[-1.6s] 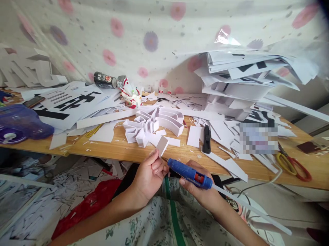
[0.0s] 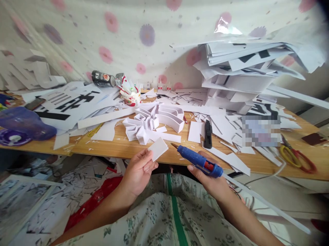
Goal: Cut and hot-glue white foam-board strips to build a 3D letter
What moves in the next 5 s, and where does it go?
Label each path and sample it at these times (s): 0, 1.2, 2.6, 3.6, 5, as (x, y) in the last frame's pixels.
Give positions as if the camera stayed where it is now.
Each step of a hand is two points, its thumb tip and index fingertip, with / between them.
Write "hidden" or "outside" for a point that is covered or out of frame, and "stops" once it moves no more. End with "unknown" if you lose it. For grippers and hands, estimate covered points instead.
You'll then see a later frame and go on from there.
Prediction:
left hand: (155, 152)/(150, 159) (145, 133)/(142, 133) (143, 134)/(141, 135) (144, 134)/(141, 133) (144, 133)/(139, 137)
right hand: (188, 166)/(199, 175) (187, 163)/(191, 168) stops

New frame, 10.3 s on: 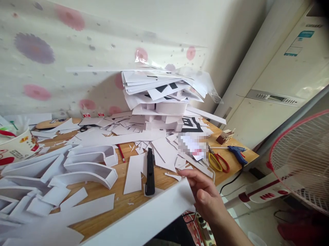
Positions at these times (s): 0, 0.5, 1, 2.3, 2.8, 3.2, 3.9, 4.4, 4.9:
long white foam-board strip: (141, 222) (160, 237) outside outside outside outside outside outside outside
right hand: (195, 196)/(179, 176) (205, 200)/(197, 199) outside outside outside outside outside outside (139, 231)/(120, 220)

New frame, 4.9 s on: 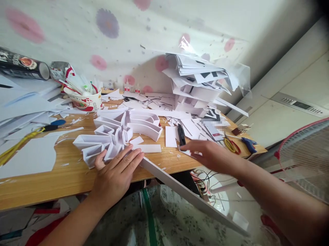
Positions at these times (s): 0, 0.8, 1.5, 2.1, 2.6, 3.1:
long white foam-board strip: (188, 195) (177, 185) (173, 195) (173, 197) (175, 193) (175, 193)
black utility knife: (181, 135) (184, 128) (169, 135) (165, 135) (167, 130) (186, 130)
left hand: (132, 163)/(144, 155) (129, 164)/(145, 156) (131, 164)/(143, 157) (131, 165)/(143, 158) (130, 165)/(144, 156) (132, 163)/(141, 161)
right hand: (190, 155)/(175, 150) (187, 130)/(180, 121) (165, 147)/(161, 143) (156, 149)/(156, 146) (158, 144)/(158, 143) (186, 132)/(182, 131)

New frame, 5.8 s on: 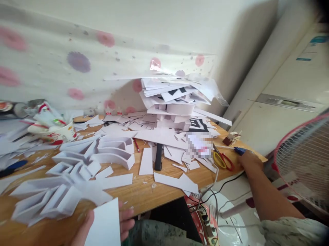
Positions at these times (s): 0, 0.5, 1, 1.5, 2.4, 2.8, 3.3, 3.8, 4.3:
blue hot glue gun: hidden hidden (164, 235) (153, 237) (157, 224) (134, 232) (136, 234) (142, 220) (141, 222)
rectangular white foam-board piece: hidden (99, 235) outside outside outside outside outside (112, 238) (118, 229)

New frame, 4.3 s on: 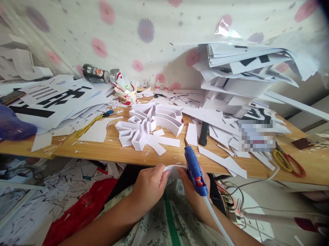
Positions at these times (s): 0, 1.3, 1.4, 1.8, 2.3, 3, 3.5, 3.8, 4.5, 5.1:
blue hot glue gun: (195, 170) (195, 175) (195, 174) (194, 173) (199, 167) (196, 172) (190, 174) (198, 174) (190, 172) (195, 161)
rectangular white foam-board piece: (174, 168) (172, 171) (173, 169) (172, 174) (173, 173) (171, 171) (166, 175) (153, 167) (155, 168) (156, 168)
left hand: (166, 171)/(163, 180) (170, 170)/(172, 172) (170, 170)/(173, 171) (170, 177)/(173, 174) (172, 175)/(176, 170) (166, 174)/(169, 164) (162, 177)/(163, 175) (153, 169)/(153, 168) (154, 169)/(155, 168) (157, 170)/(157, 170)
right hand: (181, 167)/(184, 171) (178, 172)/(181, 173) (179, 171)/(183, 175) (178, 175)/(181, 176) (183, 168)/(184, 168) (179, 172)/(184, 177) (176, 178)/(179, 181) (180, 179)/(180, 179) (176, 178)/(181, 180) (192, 170)/(184, 169)

